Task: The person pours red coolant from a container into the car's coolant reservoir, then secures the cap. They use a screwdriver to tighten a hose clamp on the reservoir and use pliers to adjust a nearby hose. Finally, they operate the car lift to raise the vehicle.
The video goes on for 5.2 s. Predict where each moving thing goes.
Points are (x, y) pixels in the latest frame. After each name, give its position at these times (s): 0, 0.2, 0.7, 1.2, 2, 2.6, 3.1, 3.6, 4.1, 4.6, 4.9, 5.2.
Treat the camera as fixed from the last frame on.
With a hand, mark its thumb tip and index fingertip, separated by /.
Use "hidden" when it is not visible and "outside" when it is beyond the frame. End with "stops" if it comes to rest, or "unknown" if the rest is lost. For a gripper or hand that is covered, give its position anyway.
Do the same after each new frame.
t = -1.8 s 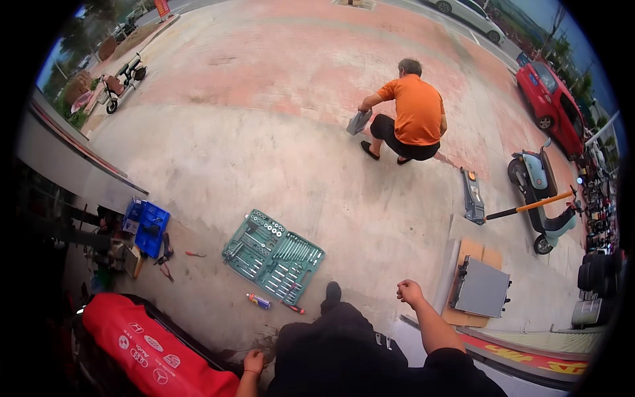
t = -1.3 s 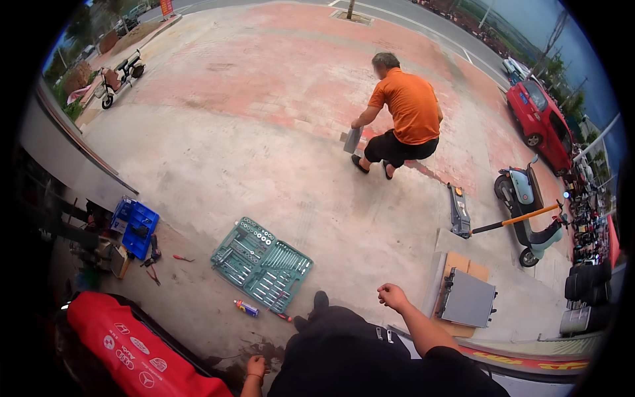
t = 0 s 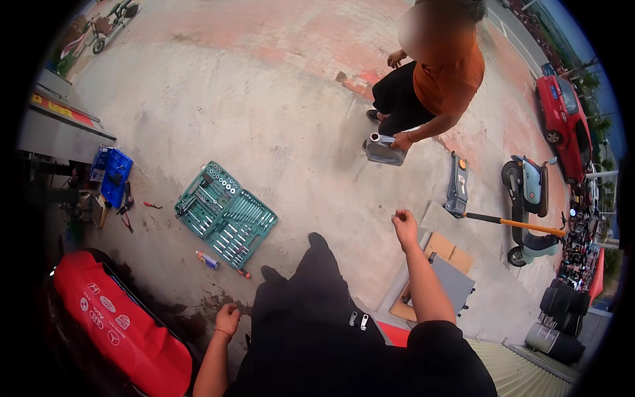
grey plastic coolant jug: (384, 150) (384, 150) (359, 166) (316, 202) (187, 361) outside outside outside outside outside stops
left hand: (236, 312)/(235, 307) (246, 354)/(246, 351) (260, 358)/(258, 354) (282, 354)/(279, 350) (223, 354)/(187, 348) outside outside outside outside stops
right hand: (395, 219)/(398, 213) (410, 201)/(417, 193) (386, 175)/(388, 167) (376, 205)/(372, 208) (199, 283)/(203, 270) outside outside outside outside outside stops

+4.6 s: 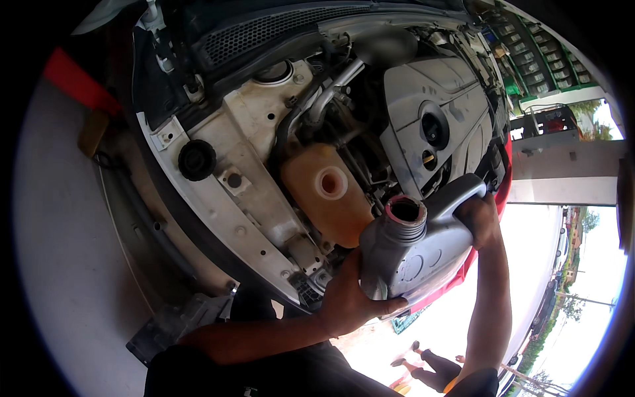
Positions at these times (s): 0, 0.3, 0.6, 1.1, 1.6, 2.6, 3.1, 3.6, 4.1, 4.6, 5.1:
grey plastic coolant jug: (419, 250) (414, 246) (413, 244) (409, 244) (408, 245) (405, 248) (405, 253) stops
left hand: (400, 305)/(369, 245) (398, 299)/(369, 239) (396, 296)/(364, 239) (394, 294)/(363, 241) (393, 295)/(361, 243) (389, 296)/(358, 248) (389, 299)/(359, 254) (390, 299)/(359, 255) (389, 300)/(359, 256) stops
right hand: (460, 213)/(460, 215) (453, 205)/(453, 209) (451, 204)/(451, 208) (446, 202)/(448, 204) (449, 194)/(450, 199) (443, 199)/(444, 200) (443, 204)/(443, 206) stops

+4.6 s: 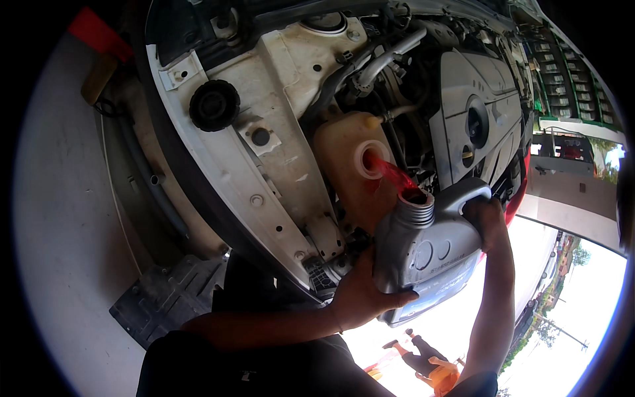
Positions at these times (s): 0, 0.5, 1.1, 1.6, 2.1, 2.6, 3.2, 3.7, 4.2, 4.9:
grey plastic coolant jug: (430, 251) (429, 251) (429, 251) (429, 250) (430, 250) (430, 250) (464, 267) (429, 362) (388, 374) (351, 357)
left hand: (409, 299)/(382, 246) (409, 300)/(381, 248) (410, 298)/(382, 247) (411, 298)/(383, 247) (410, 298)/(383, 246) (411, 297)/(383, 245) (430, 329)/(428, 242) (400, 381)/(437, 340) (376, 379)/(404, 358) (357, 342)/(375, 336)
right hand: (468, 207)/(467, 208) (471, 206)/(469, 208) (470, 208)/(469, 214) (470, 204)/(468, 212) (470, 204)/(467, 213) (471, 203)/(470, 215) (525, 255)/(511, 230) (455, 363)/(452, 366) (388, 392)/(393, 387) (336, 382)/(339, 380)

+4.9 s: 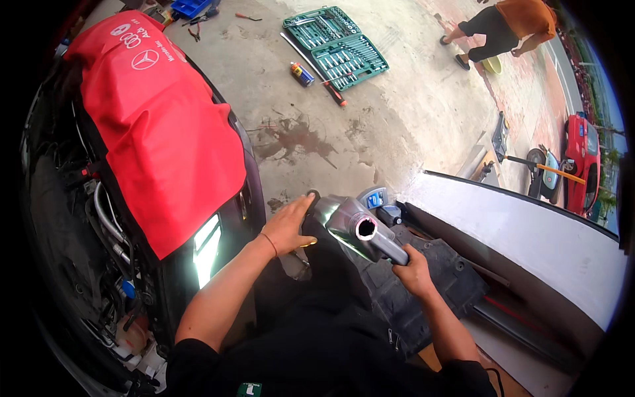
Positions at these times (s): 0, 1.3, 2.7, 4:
grey plastic coolant jug: (355, 228) (404, 179) hidden hidden
left hand: (309, 239)/(308, 197) (258, 131)/(257, 119) (304, 239)/(285, 235) (175, 388)/(167, 361)
right hand: (395, 265)/(396, 254) (403, 186)/(406, 187) (417, 107)/(415, 106) (176, 181)/(177, 173)

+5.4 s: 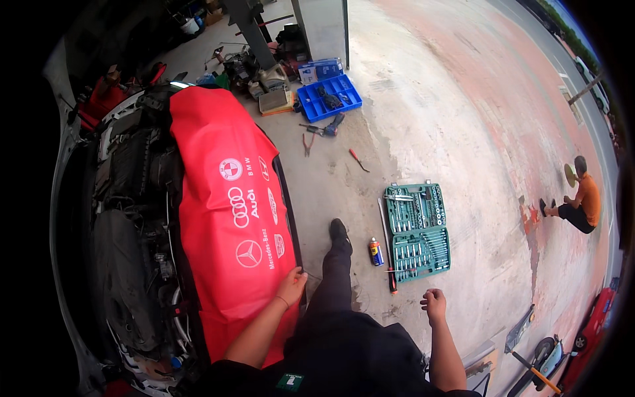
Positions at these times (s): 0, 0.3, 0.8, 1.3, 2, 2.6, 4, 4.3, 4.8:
left hand: (305, 274)/(299, 268) (290, 202)/(290, 202) (307, 289)/(319, 290) (372, 265)/(376, 265) (407, 264)/(408, 258) (398, 179)/(396, 171) (419, 257)/(419, 253) (401, 308)/(404, 303) (264, 312)/(264, 310)
right hand: (428, 293)/(427, 292) (421, 208)/(420, 209) (311, 103)/(312, 106) (272, 130)/(275, 132) (223, 238)/(228, 234) (212, 244)/(221, 233) (236, 250)/(245, 244) (237, 210)/(247, 209) (238, 191)/(245, 196)

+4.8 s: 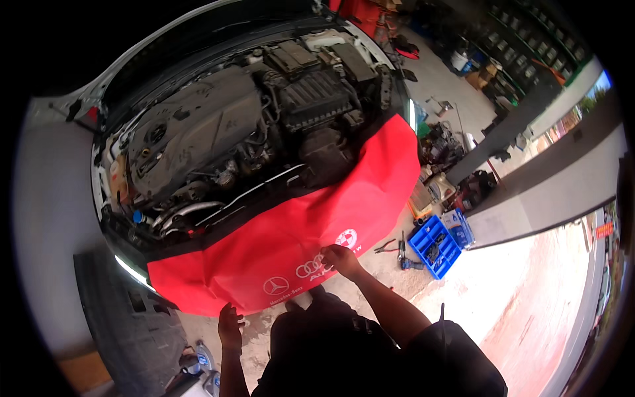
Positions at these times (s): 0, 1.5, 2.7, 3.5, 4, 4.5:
small black rag: hidden hidden hidden (509, 161) (472, 180) (384, 255)
left hand: (231, 311)/(231, 304) (401, 225)/(395, 225) (420, 162)/(414, 167) (490, 132)/(486, 130) (468, 169)/(463, 167) (396, 266)/(382, 260)
right hand: (326, 250)/(323, 253) (414, 335)/(410, 335) (491, 197)/(488, 197) (512, 154)/(507, 150) (478, 178)/(470, 176) (394, 250)/(379, 262)

